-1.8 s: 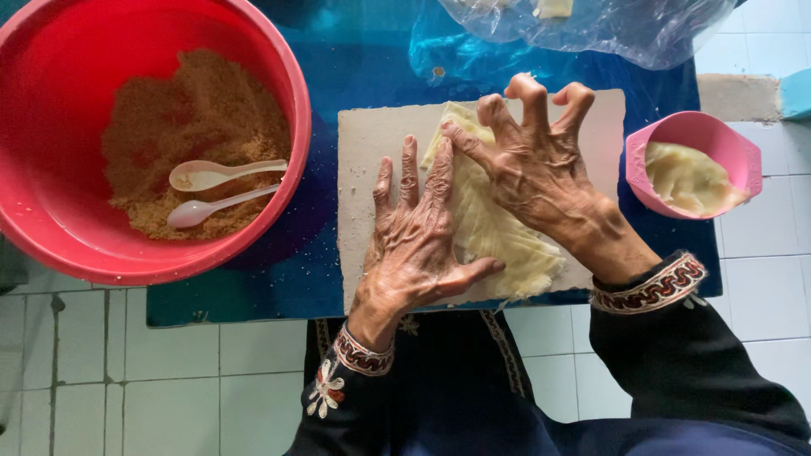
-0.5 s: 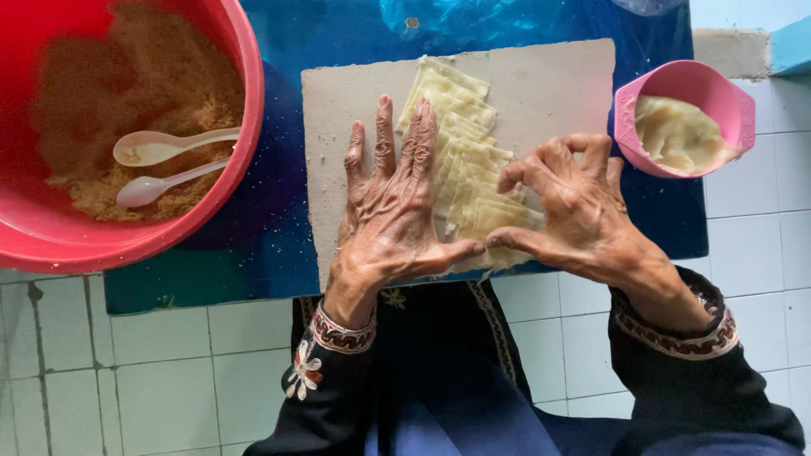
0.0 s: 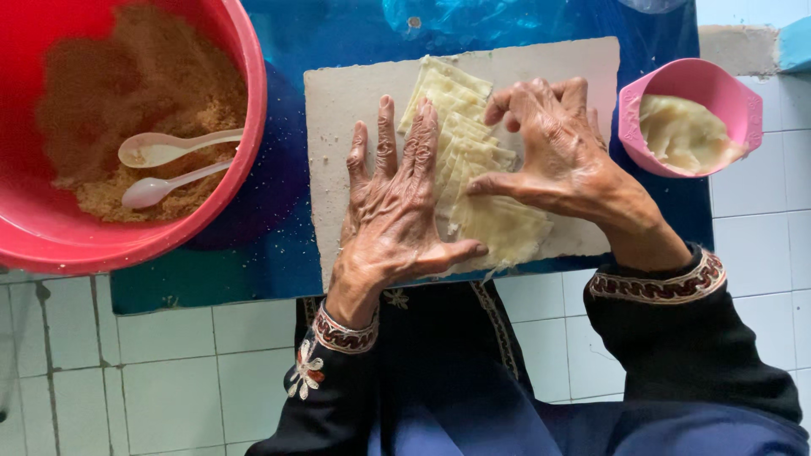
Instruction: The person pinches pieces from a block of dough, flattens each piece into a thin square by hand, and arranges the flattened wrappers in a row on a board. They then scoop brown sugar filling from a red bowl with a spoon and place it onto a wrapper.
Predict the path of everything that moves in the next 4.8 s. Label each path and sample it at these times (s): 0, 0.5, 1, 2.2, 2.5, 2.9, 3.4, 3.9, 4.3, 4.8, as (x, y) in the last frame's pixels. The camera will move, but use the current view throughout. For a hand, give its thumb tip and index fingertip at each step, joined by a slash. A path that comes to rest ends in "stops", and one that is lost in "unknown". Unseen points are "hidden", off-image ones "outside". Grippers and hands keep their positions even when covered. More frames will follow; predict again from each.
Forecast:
right hand: (469, 195)/(494, 123) (654, 184)/(679, 141) (630, 185)/(647, 158) (468, 194)/(498, 146) (455, 166)/(486, 106) (443, 133)/(469, 72) (437, 80)/(468, 23) (446, 123)/(465, 54) (436, 66)/(463, 2) (504, 210)/(507, 137)

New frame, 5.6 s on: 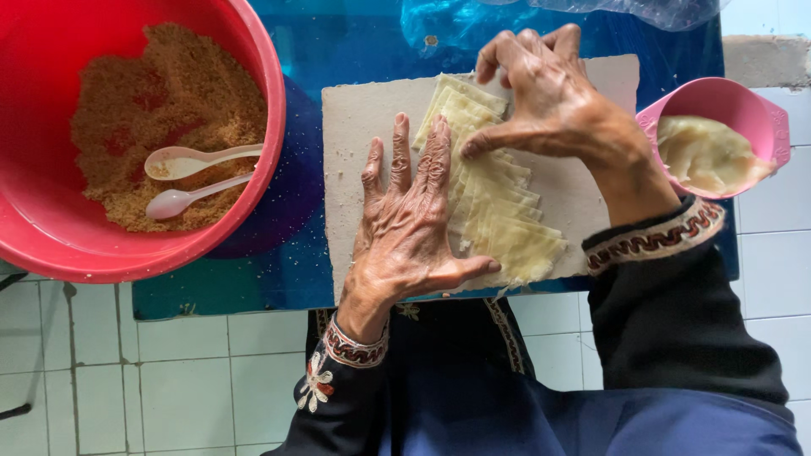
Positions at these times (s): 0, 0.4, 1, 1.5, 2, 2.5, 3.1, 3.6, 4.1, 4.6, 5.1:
left hand: (496, 273)/(441, 128) (497, 273)/(439, 126) (497, 271)/(437, 127) (469, 241)/(422, 115) (445, 222)/(400, 93) (450, 229)/(404, 102) (459, 213)/(411, 98) (437, 185)/(391, 88) (449, 249)/(436, 190) (457, 274)/(450, 240) (465, 261)/(458, 240)
right hand: (464, 156)/(484, 79) (467, 92)/(498, 29) (452, 110)/(478, 43) (656, 230)/(676, 202) (581, 175)/(602, 146) (602, 157)/(620, 159) (622, 190)/(628, 159) (633, 216)/(646, 215) (523, 265)/(527, 249) (542, 292)/(550, 274) (514, 252)/(516, 245)

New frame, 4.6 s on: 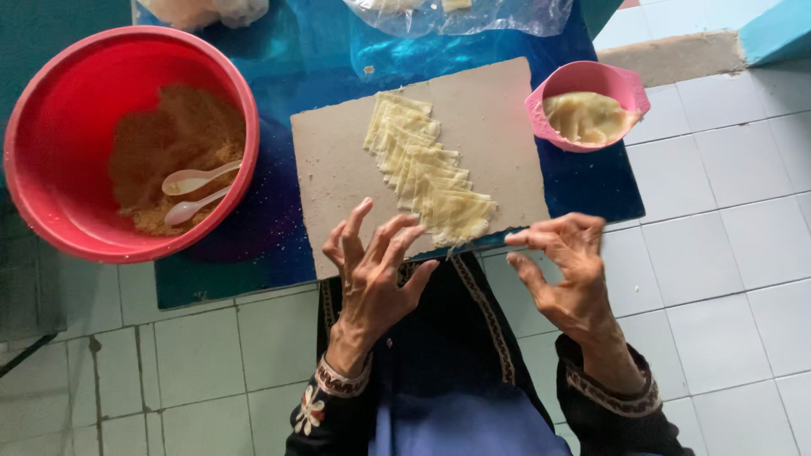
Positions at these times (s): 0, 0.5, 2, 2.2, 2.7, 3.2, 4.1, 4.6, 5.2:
thin square dough wrapper: (463, 218) (458, 220) (370, 232) (378, 233) (387, 228) (397, 231) (374, 225) (344, 220) (353, 222)
left hand: (432, 262)/(419, 230) (438, 250)/(428, 232) (381, 254)/(371, 252) (388, 250)/(378, 251) (392, 245)/(383, 246) (409, 257)/(396, 249) (396, 225)/(387, 231) (363, 247)/(363, 223) (378, 233)/(371, 228)
right hand: (505, 265)/(509, 247) (477, 234)/(476, 226) (414, 252)/(400, 246) (426, 255)/(416, 242) (450, 265)/(435, 231) (457, 264)/(443, 238) (430, 215)/(426, 207) (410, 244)/(402, 236) (430, 237)/(421, 215)

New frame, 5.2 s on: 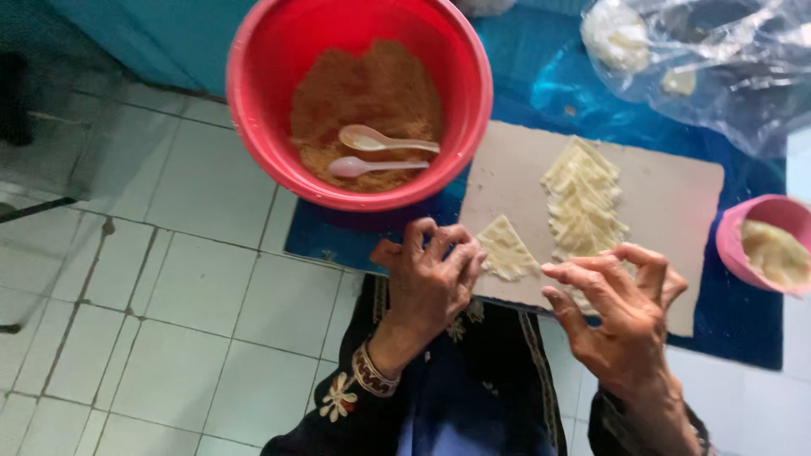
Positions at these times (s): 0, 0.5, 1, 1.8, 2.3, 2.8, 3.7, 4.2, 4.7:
white plastic spoon: (384, 142) (384, 142) (391, 144) (458, 105) (469, 122) (534, 247) (528, 260) (443, 120) (457, 143)
left hand: (474, 257)/(473, 250) (497, 265)/(490, 256) (507, 270)/(500, 254) (502, 272)/(491, 251) (493, 265)/(483, 243) (471, 269)/(464, 244) (467, 270)/(463, 250) (461, 269)/(459, 256) (464, 264)/(460, 249)
right hand: (538, 288)/(544, 265) (445, 154)/(448, 153) (442, 152)/(442, 141) (493, 107)/(470, 97) (509, 105)/(497, 109) (558, 249)/(547, 235) (566, 273)/(547, 260) (474, 142)/(461, 130) (476, 175)/(444, 153)

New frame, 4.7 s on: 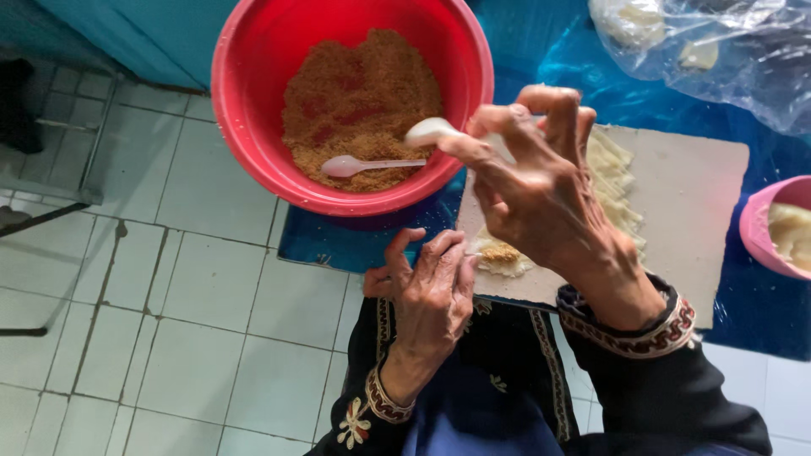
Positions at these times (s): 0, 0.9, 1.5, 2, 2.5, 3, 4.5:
white plastic spoon: (459, 134) (431, 135) stops
thin square dough wrapper: (501, 256) (498, 245) (498, 244) (496, 239) (496, 233) (493, 230) (493, 220)
left hand: (472, 258)/(467, 243) (469, 267)/(472, 245) (474, 262)/(478, 240) (472, 268)/(477, 241) (480, 267)/(481, 228) (479, 241)/(479, 229) (461, 244)/(480, 217)
right hand: (481, 166)/(445, 146) (515, 273)/(515, 258) (502, 266)/(508, 250) (508, 270)/(495, 253) (501, 267)/(493, 251) (497, 249)/(497, 237) (503, 233)/(503, 226)

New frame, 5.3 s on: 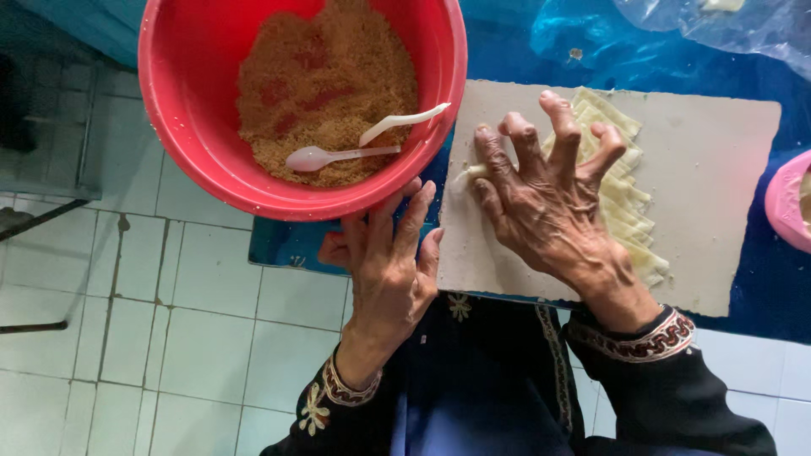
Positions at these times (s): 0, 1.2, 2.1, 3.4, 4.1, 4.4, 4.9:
thin square dough wrapper: (474, 174) (394, 226) stops
thin square dough wrapper: hidden (610, 269) (597, 266) (588, 268) (592, 264) (670, 213) (485, 225)
left hand: (436, 235)/(427, 184) (266, 298)/(264, 289) (548, 283)/(579, 257) (535, 295)/(564, 233) (533, 296)/(562, 234) (534, 295)/(563, 233) (458, 260)/(452, 225)
right hand: (484, 186)/(486, 139) (433, 261)/(434, 235) (583, 294)/(591, 284) (581, 282)/(586, 271) (617, 264)/(627, 252) (706, 208)/(706, 202) (483, 249)/(482, 236)

